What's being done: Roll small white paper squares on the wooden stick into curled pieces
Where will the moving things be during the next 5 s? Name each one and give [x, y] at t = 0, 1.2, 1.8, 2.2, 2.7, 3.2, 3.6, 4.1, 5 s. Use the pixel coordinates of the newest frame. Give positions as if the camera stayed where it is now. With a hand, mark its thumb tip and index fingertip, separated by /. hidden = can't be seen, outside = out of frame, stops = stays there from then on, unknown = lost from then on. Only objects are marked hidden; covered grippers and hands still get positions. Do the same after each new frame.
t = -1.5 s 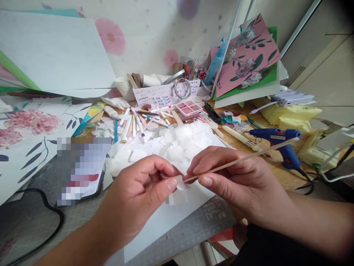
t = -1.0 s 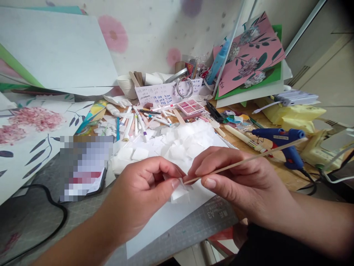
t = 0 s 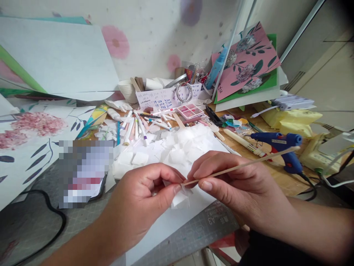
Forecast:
flat wooden stick: [242, 166] [227, 159] [230, 146] [232, 137] [237, 127] [259, 157] [254, 170] [256, 174] [253, 173]
small stack of white paper squares: [180, 195] [178, 190] [184, 181] [182, 181] [180, 178] [184, 196] [184, 201] [185, 204] [184, 205]
thin white paper square: hidden hidden hidden [194, 167] [198, 150] hidden hidden hidden hidden
left hand: [179, 183]/[183, 188] [178, 191]/[187, 192] [173, 185]/[180, 197] [169, 182]/[175, 194] [170, 181]/[173, 193] [183, 185]/[178, 184] [185, 186]/[178, 182] [187, 191]/[177, 184] [187, 192]/[177, 185]
right hand: [197, 184]/[197, 188] [198, 180]/[196, 185] [206, 159]/[207, 163] [211, 145]/[213, 148] [209, 136]/[210, 141] [217, 169]/[211, 166] [207, 192]/[203, 191] [208, 198]/[198, 194] [208, 195]/[200, 195]

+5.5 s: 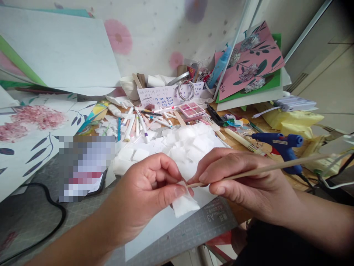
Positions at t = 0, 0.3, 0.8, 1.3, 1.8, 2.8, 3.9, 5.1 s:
flat wooden stick: [258, 171] [258, 170] [266, 178] [271, 191] [269, 203] [282, 174] [264, 169] [230, 153]
small stack of white paper squares: [185, 202] [184, 202] [186, 202] [189, 203] [188, 202] [173, 190] [171, 192] [177, 194]
left hand: [186, 188]/[177, 182] [187, 183]/[179, 181] [190, 176]/[181, 168] [190, 191]/[180, 186] [190, 193]/[183, 185] [173, 177]/[178, 188] [176, 174]/[174, 186] [176, 177]/[179, 181]
right hand: [212, 191]/[202, 193] [209, 193]/[201, 193] [206, 196]/[197, 196] [203, 200]/[195, 197] [201, 200]/[190, 207] [211, 177]/[202, 176] [205, 169]/[198, 169] [198, 177]/[194, 181]

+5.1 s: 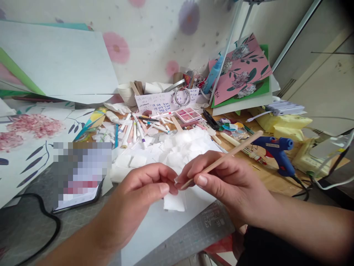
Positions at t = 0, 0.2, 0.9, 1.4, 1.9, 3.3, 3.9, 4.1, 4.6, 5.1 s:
flat wooden stick: [222, 159] [219, 159] [225, 156] [242, 178] [247, 187] [252, 194] [248, 187] [248, 187] [236, 145] [230, 134]
small stack of white paper squares: [174, 200] [176, 204] [184, 205] [182, 210] [179, 216] [180, 219] [182, 215] [181, 216] [173, 202] [172, 200]
thin white paper square: hidden hidden hidden hidden hidden hidden hidden [182, 193] [187, 169] [194, 149]
left hand: [173, 183]/[176, 187] [179, 188]/[174, 188] [184, 191]/[184, 192] [183, 189]/[182, 197] [183, 194]/[183, 202] [181, 198]/[185, 206] [182, 199]/[175, 192] [183, 196]/[176, 188] [171, 182]/[170, 177] [171, 179]/[170, 176]
right hand: [193, 183]/[189, 187] [196, 178]/[193, 182] [198, 180]/[195, 183] [197, 196]/[189, 192] [198, 201]/[188, 201] [196, 206]/[189, 209] [196, 199]/[189, 205] [196, 198]/[188, 206] [204, 159]/[200, 164] [206, 143]/[205, 147]

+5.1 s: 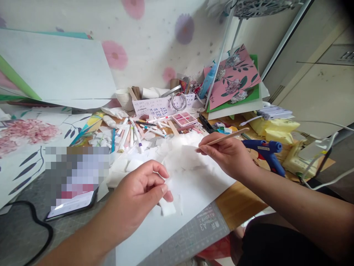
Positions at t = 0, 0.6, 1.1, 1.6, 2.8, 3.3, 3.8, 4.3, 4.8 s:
flat wooden stick: [222, 138] [216, 166] [222, 130] [224, 165] [239, 183] [237, 178] [225, 166] [232, 142] [237, 139]
small stack of white paper squares: [168, 204] [165, 224] [170, 182] [170, 186] [174, 193] [158, 188] [181, 198] [174, 186] [172, 189]
thin white paper square: hidden hidden hidden hidden hidden [172, 189] [178, 187] [184, 162] [185, 158]
left hand: [167, 183]/[166, 180] [172, 190]/[167, 193] [170, 184]/[170, 176] [173, 180]/[171, 183] [179, 189]/[172, 192] [171, 187]/[159, 180] [169, 194]/[176, 197] [156, 185]/[168, 192] [165, 184]/[165, 186]
right hand: [201, 147]/[200, 151] [189, 205]/[189, 206] [200, 141]/[199, 143] [189, 187]/[184, 189] [189, 195]/[183, 198] [191, 189]/[184, 189] [189, 188]/[185, 191] [201, 152]/[199, 157] [204, 147]/[203, 151]

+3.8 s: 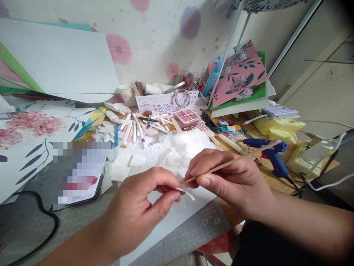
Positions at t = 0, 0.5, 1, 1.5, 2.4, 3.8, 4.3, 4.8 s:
flat wooden stick: [232, 162] [239, 138] [243, 135] [265, 185] [265, 185] [262, 190] stops
small stack of white paper squares: [185, 192] [177, 180] [176, 184] [179, 186] [179, 191] [180, 199] stops
thin white paper square: [181, 182] [188, 158] [189, 154] hidden hidden hidden hidden hidden
left hand: [173, 189]/[180, 191] [160, 180]/[172, 186] [168, 179]/[169, 181] [178, 183]/[183, 184] [180, 182]/[181, 190] [183, 188]/[175, 191] stops
right hand: [194, 182]/[190, 186] [206, 148]/[204, 153] [209, 143]/[208, 147] [202, 196]/[196, 200] [204, 197]/[195, 198] [200, 206]/[191, 203] [202, 204]/[194, 203] [204, 204]/[194, 209]

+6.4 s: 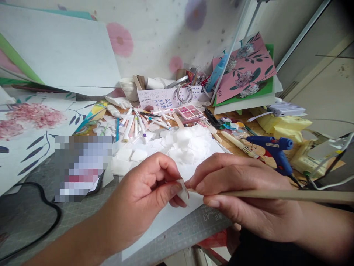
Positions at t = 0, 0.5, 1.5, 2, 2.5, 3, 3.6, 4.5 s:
flat wooden stick: [274, 194] [275, 202] [263, 185] [239, 145] [239, 127] [265, 173] [259, 165] [259, 174]
small stack of white paper squares: [183, 192] [182, 189] [182, 182] [179, 178] [171, 184] [178, 196] [182, 199] [177, 209]
thin white paper square: hidden hidden [189, 189] [188, 166] [199, 148] hidden hidden hidden
left hand: [183, 181]/[178, 184] [181, 185]/[180, 185] [180, 178]/[181, 187] [177, 174]/[174, 185] [169, 179]/[158, 192] [186, 187]/[185, 176] [183, 189]/[174, 193] [182, 193]/[179, 200]
right hand: [208, 203]/[198, 208] [204, 201]/[196, 201] [201, 190]/[192, 193] [206, 160]/[204, 160] [212, 137]/[212, 139] [208, 189]/[201, 191] [209, 191]/[203, 186] [207, 200]/[202, 200]

